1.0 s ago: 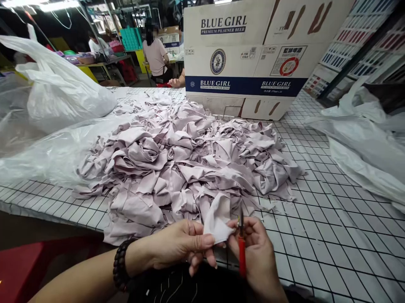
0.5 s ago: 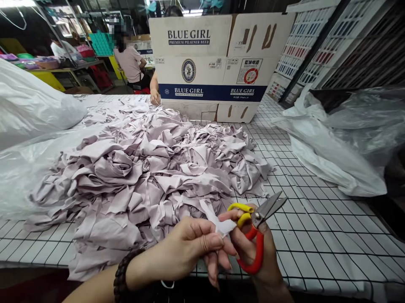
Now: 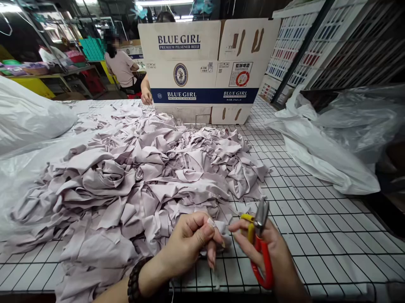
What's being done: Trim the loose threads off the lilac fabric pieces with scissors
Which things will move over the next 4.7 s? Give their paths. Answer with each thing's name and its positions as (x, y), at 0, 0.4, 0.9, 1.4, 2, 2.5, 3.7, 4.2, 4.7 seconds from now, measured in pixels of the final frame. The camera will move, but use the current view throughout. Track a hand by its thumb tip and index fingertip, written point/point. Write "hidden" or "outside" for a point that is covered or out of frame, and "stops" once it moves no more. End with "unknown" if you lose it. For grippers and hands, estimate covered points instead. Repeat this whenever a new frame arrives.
red and yellow handled scissors: (259, 233) (246, 245) (243, 250) (243, 251) (241, 251) (265, 240) (316, 240) (314, 239) (236, 223)
lilac fabric piece with straps: (217, 229) (221, 239) (222, 248) (221, 253) (219, 255) (220, 256) hidden (213, 240) (209, 224)
left hand: (216, 224)/(219, 244) (220, 231)/(221, 250) (220, 238)/(217, 261) (222, 237)/(225, 255) stops
right hand: (232, 233)/(240, 229) (240, 251)/(256, 249) (238, 253)/(259, 257) (241, 260)/(260, 259) (237, 258)/(262, 260) (245, 238)/(261, 246) (287, 235)/(306, 238) (291, 233)/(308, 241) (219, 221)/(236, 218)

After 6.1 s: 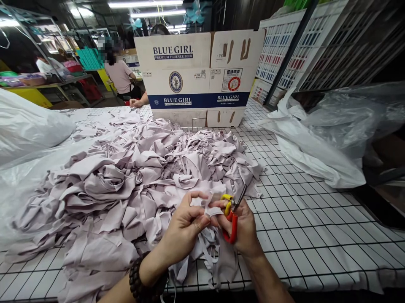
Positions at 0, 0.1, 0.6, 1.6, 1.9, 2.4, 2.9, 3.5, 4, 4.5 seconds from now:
red and yellow handled scissors: (232, 213) (230, 216) (238, 229) (232, 234) (231, 233) (231, 233) (231, 236) (231, 235) (231, 236) (239, 235)
lilac fabric piece with straps: (213, 234) (212, 235) (216, 240) (215, 247) stops
left hand: (214, 215)/(216, 227) (211, 214)/(216, 228) (212, 214)/(213, 231) (215, 223)/(213, 239) (215, 223)/(213, 237) (217, 225)/(216, 239) (216, 225)/(218, 240) stops
right hand: (211, 212)/(219, 206) (210, 216)/(218, 210) (232, 241)/(247, 234) (228, 239)/(247, 240) (229, 241)/(246, 240) (227, 240)/(241, 236) (227, 242)/(241, 241) (226, 241)/(241, 242) (226, 241)/(244, 243) (230, 239)/(254, 240)

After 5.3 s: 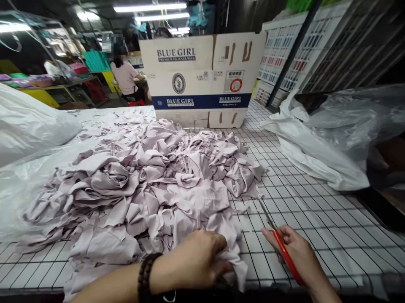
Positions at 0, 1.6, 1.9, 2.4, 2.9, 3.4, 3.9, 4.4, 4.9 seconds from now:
red and yellow handled scissors: (276, 235) (219, 217) (201, 213) (188, 206) (196, 201) (205, 210) (211, 226) (207, 226) (207, 228)
lilac fabric piece with straps: hidden (171, 181) (176, 196) (174, 202) (170, 197) (172, 205) (172, 201) (168, 201) (168, 202)
left hand: (222, 256)/(220, 254) (176, 208)/(181, 211) (181, 242)/(186, 247) (181, 237)/(180, 237) (181, 223)/(190, 239) (185, 230)/(196, 237) (183, 215)/(189, 229) (185, 217)/(188, 234) (186, 217)/(190, 235)
right hand: (260, 227)/(278, 238) (207, 210)/(204, 217) (182, 214)/(189, 216) (170, 214)/(186, 206) (175, 212)/(189, 206) (183, 217)/(190, 221) (205, 237)/(219, 227) (204, 231)/(213, 226) (203, 234)/(217, 231)

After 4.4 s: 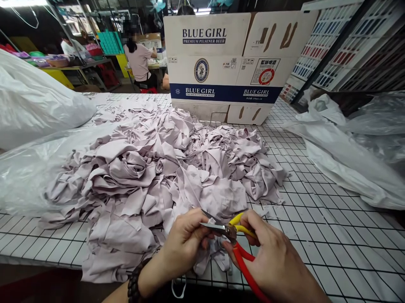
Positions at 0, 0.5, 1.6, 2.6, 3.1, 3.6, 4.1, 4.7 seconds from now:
red and yellow handled scissors: (232, 234) (233, 237) (234, 241) (223, 190) (235, 205) (243, 243) (252, 236) (265, 226)
lilac fabric piece with straps: (193, 202) (193, 203) (193, 205) (205, 229) (204, 232) (216, 234) hidden (222, 239)
left hand: (213, 223)/(214, 242) (215, 224)/(216, 242) (215, 228)/(216, 247) (199, 210)/(208, 205) (220, 201)/(200, 206) (247, 197)/(248, 212) unknown
right hand: (229, 240)/(239, 236) (229, 243)/(245, 243) (225, 249)/(249, 250) (206, 195)/(219, 188) (214, 211)/(227, 200) (222, 236)/(233, 221) unknown

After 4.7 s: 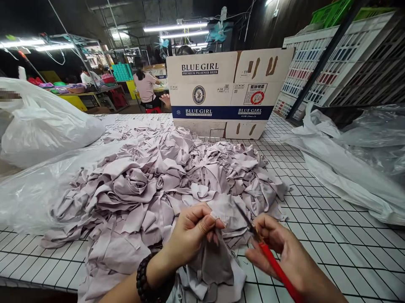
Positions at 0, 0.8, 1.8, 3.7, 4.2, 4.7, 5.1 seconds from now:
red and yellow handled scissors: (260, 242) (238, 240) (238, 242) hidden hidden (257, 247) (224, 240)
lilac fabric piece with straps: (215, 254) (214, 261) (212, 262) hidden hidden hidden hidden
lilac fabric piece with straps: hidden hidden hidden hidden (168, 146) (181, 212) (176, 219)
left hand: (218, 215)/(221, 230) (215, 223)/(215, 239) (217, 224)/(212, 245) unknown
right hand: (241, 248)/(257, 243) (237, 248)/(252, 246) (241, 250)/(258, 253) unknown

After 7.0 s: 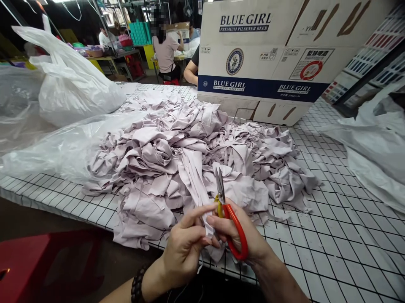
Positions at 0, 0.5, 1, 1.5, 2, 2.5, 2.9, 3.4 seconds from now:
red and yellow handled scissors: (223, 208) (239, 230) (233, 229) (233, 232) (231, 233) (231, 233) (231, 233) (231, 204)
lilac fabric piece with straps: (197, 187) (194, 180) (195, 178) (194, 179) (194, 180) (194, 180) (194, 180) (204, 187)
left hand: (209, 237)/(219, 247) (213, 218)/(221, 234) (213, 221)/(219, 236) (213, 221)/(220, 240) (212, 221)/(218, 241) (211, 220)/(217, 242) (211, 220)/(216, 242) (245, 262)/(251, 282)
right hand: (207, 215)/(216, 212) (235, 238)/(250, 233) (230, 236)/(242, 233) (232, 240)/(248, 239) (228, 240)/(247, 241) (229, 239)/(249, 241) (228, 242)/(248, 241) (217, 204)/(219, 210)

